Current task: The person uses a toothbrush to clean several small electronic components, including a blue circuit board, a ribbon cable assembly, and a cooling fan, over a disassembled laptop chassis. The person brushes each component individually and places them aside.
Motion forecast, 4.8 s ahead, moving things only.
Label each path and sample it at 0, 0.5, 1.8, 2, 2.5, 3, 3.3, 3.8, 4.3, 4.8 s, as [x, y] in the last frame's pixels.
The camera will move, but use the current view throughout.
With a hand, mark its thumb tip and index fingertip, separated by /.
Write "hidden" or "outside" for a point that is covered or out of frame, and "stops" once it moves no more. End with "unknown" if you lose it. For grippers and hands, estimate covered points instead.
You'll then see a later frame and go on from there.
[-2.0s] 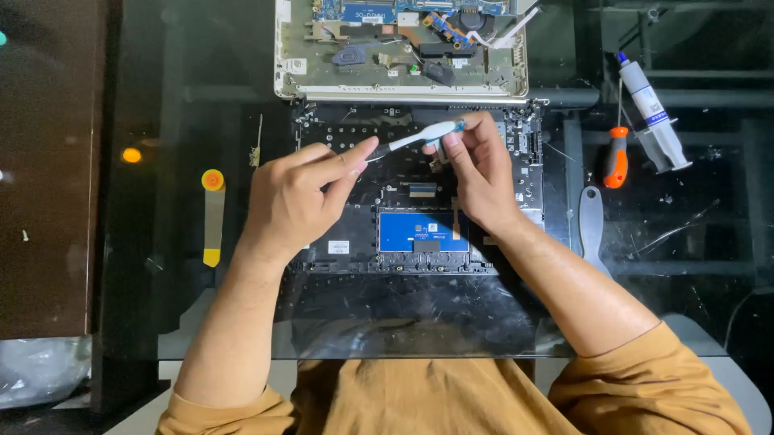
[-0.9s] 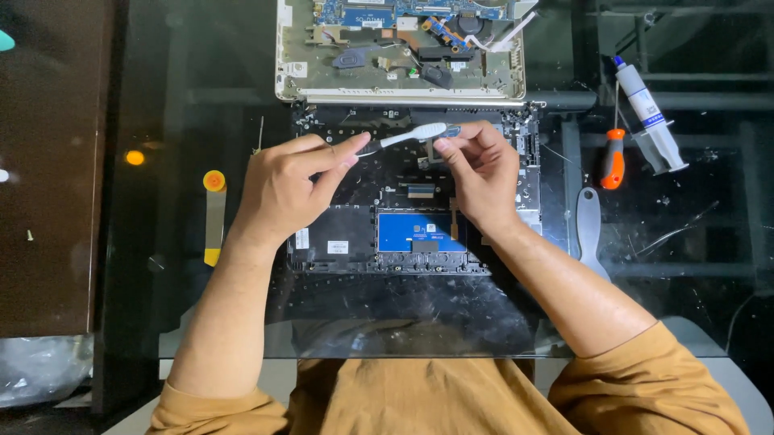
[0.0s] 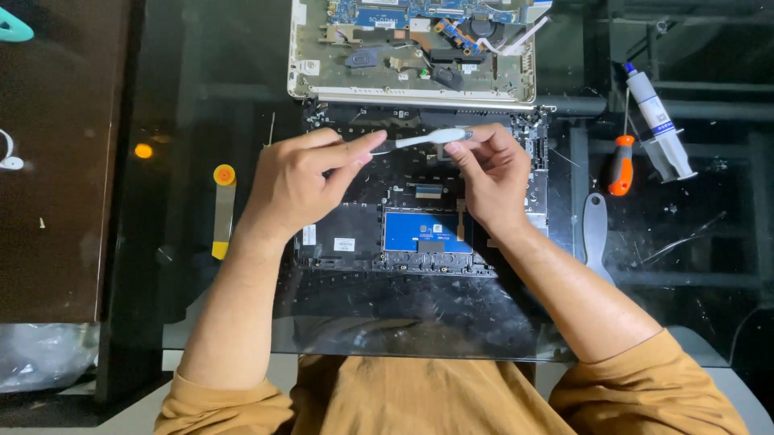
white and black toothbrush: [387, 145] [404, 152] [395, 164] [397, 163] [393, 154] [416, 174] [398, 165] [404, 177] [390, 136] [408, 148]
small blue circuit board: [447, 147] [436, 151] [464, 153] [467, 154] [465, 161] [456, 157] [465, 152] [469, 150] [481, 150] [482, 122]
left hand: [363, 154]/[386, 141] [380, 161]/[402, 146] [371, 163]/[393, 155] [373, 163]/[395, 156] [370, 156]/[392, 146] [390, 173]/[416, 168] [373, 164]/[396, 159] [379, 175]/[401, 171] [364, 152]/[385, 132] [385, 165]/[406, 141]
right hand: [449, 139]/[458, 133] [434, 147]/[441, 138] [463, 138]/[452, 141] [462, 144]/[452, 143] [457, 151]/[447, 148] [463, 136]/[455, 146] [475, 127]/[463, 139] [475, 129]/[466, 138] [496, 142]/[462, 131] [484, 124]/[480, 114]

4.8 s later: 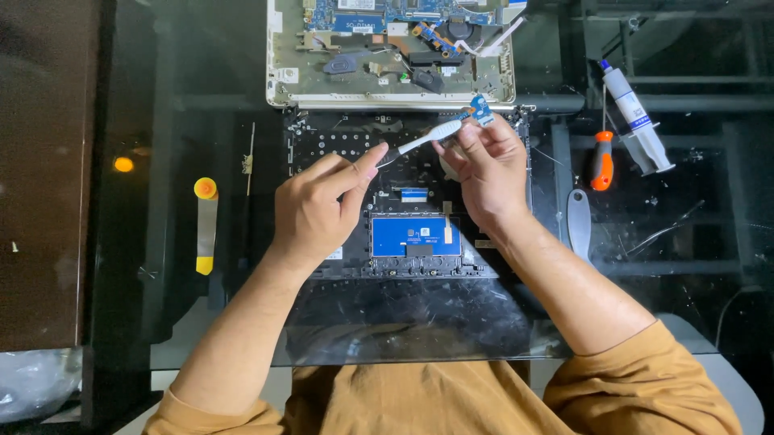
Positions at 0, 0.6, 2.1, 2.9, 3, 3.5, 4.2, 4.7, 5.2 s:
white and black toothbrush: [391, 155] [403, 155] [376, 150] [374, 152] [373, 151] [379, 161] [360, 157] [379, 154] [375, 151]
small blue circuit board: [463, 124] [445, 128] [460, 120] [428, 148] [427, 150] [419, 165] [440, 140] [453, 137] [454, 137]
left hand: [368, 172]/[388, 148] [381, 171]/[401, 148] [356, 164]/[374, 147] [353, 166]/[374, 148] [351, 164]/[372, 147] [358, 169]/[377, 154] [337, 163]/[355, 152] [359, 170]/[379, 151] [354, 168]/[376, 148]
right hand: [465, 127]/[461, 117] [448, 140]/[448, 131] [466, 125]/[459, 126] [427, 161]/[425, 136] [426, 162]/[423, 137] [420, 172]/[413, 151] [429, 150]/[440, 134] [435, 145]/[450, 130] [431, 145]/[448, 128]

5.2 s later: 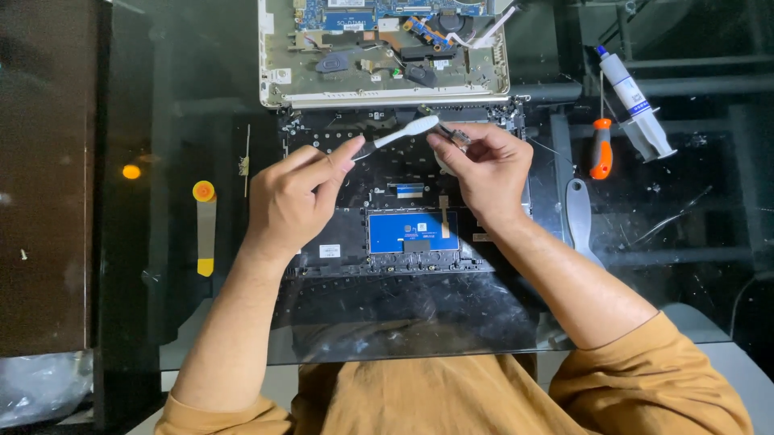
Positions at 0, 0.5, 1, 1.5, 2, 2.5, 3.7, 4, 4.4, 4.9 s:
white and black toothbrush: [366, 147] [366, 158] [360, 150] [365, 148] [373, 148] [367, 150] [369, 153] [355, 142] [377, 158] [390, 156]
small blue circuit board: [446, 130] [443, 133] [427, 149] [433, 145] [419, 154] [430, 140] [424, 150] [424, 146] [440, 126] [443, 126]
left hand: [346, 165]/[366, 144] [344, 167]/[365, 153] [338, 162]/[357, 143] [342, 162]/[361, 144] [344, 162]/[367, 143] [340, 165]/[364, 147] [347, 166]/[366, 148] [332, 159]/[351, 138] [354, 169]/[376, 155] [361, 169]/[388, 151]
right hand: [424, 139]/[440, 121] [444, 137]/[442, 125] [424, 149]/[425, 140] [435, 142]/[432, 139] [408, 153]/[419, 157] [422, 138]/[434, 144] [417, 146]/[425, 155] [440, 133]/[430, 148] [470, 121]/[449, 129] [468, 124]/[457, 135]

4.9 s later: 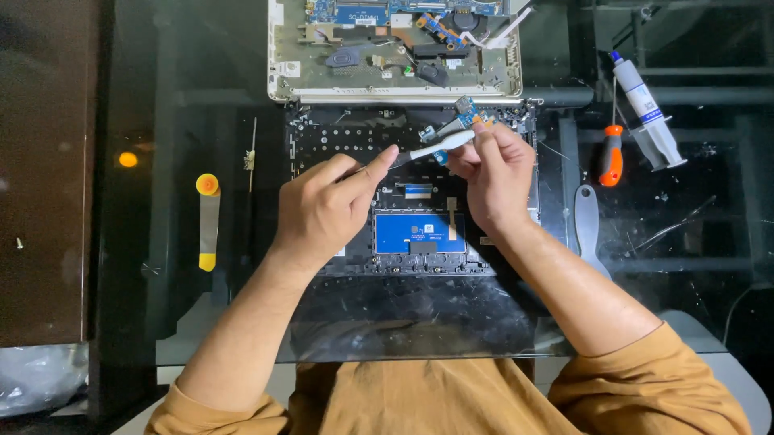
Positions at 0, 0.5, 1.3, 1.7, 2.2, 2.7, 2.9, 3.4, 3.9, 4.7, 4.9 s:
white and black toothbrush: [402, 158] [402, 161] [387, 159] [400, 162] [374, 149] [377, 155] [371, 154] [382, 152] [389, 151] [379, 148] [355, 135]
small blue circuit board: [452, 128] [452, 132] [458, 127] [451, 133] [458, 130] [445, 139] [443, 140] [457, 128] [455, 129] [452, 132] [466, 121]
left hand: [371, 171]/[399, 153] [368, 170]/[397, 155] [361, 169]/[384, 154] [374, 171]/[397, 156] [354, 167]/[374, 146] [353, 167]/[374, 150] [348, 166]/[369, 149] [361, 172]/[381, 148] [369, 173]/[387, 145] [360, 166]/[378, 143] [337, 158]/[354, 131]
right hand: [479, 127]/[467, 138] [480, 130]/[476, 142] [490, 127]/[486, 136] [481, 131]/[479, 142] [487, 132]/[481, 138] [473, 138]/[466, 141] [470, 140]/[463, 142] [478, 132]/[475, 131] [473, 134]/[472, 131] [476, 135]/[474, 132] [493, 124]/[490, 123]

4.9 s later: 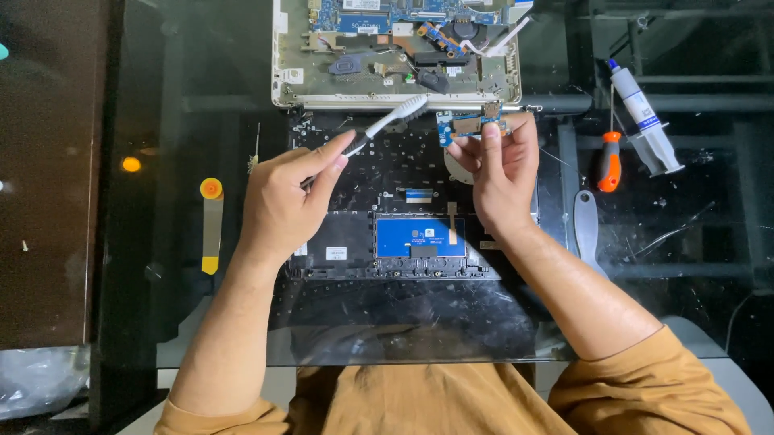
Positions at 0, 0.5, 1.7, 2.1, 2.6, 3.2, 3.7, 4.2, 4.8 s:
white and black toothbrush: [359, 139] [352, 133] [374, 151] [365, 145] [357, 143] [371, 150] [363, 145] [377, 162] [376, 153]
small blue circuit board: [468, 126] [461, 130] [424, 147] [432, 141] [433, 142] [429, 146] [426, 145] [470, 123] [462, 127]
left hand: [341, 161]/[358, 134] [334, 155]/[351, 127] [371, 164]/[377, 174] [344, 160]/[347, 148] [341, 158]/[344, 147] [354, 166]/[358, 153] [349, 161]/[348, 148] [362, 173]/[364, 164] [357, 169]/[360, 157]
right hand: [494, 129]/[492, 128] [487, 131]/[484, 132] [425, 167]/[431, 138] [428, 162]/[440, 129] [428, 164]/[442, 129] [423, 166]/[433, 132] [424, 167]/[432, 132] [468, 130]/[471, 111] [469, 137]/[470, 113]

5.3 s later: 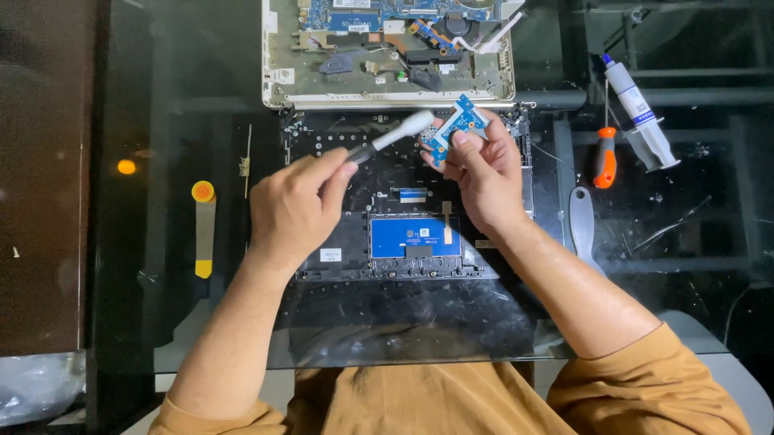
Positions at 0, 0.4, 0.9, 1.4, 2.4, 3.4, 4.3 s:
white and black toothbrush: [364, 151] [359, 151] [367, 155] [350, 160] [349, 162] [304, 132] [228, 103]
small blue circuit board: [453, 128] [454, 127] [454, 129] [418, 168] [406, 174] [358, 167] [363, 82]
left hand: [350, 169]/[350, 157] [347, 169]/[347, 156] [354, 173]/[353, 159] [334, 169]/[344, 161] [332, 174]/[338, 170] [343, 165]/[346, 170] [256, 119]/[292, 142]
right hand: [461, 136]/[460, 113] [461, 134]/[462, 110] [459, 137]/[460, 112] [421, 179]/[422, 185] [422, 194]/[416, 193] [355, 185]/[353, 154] [353, 90]/[349, 79]

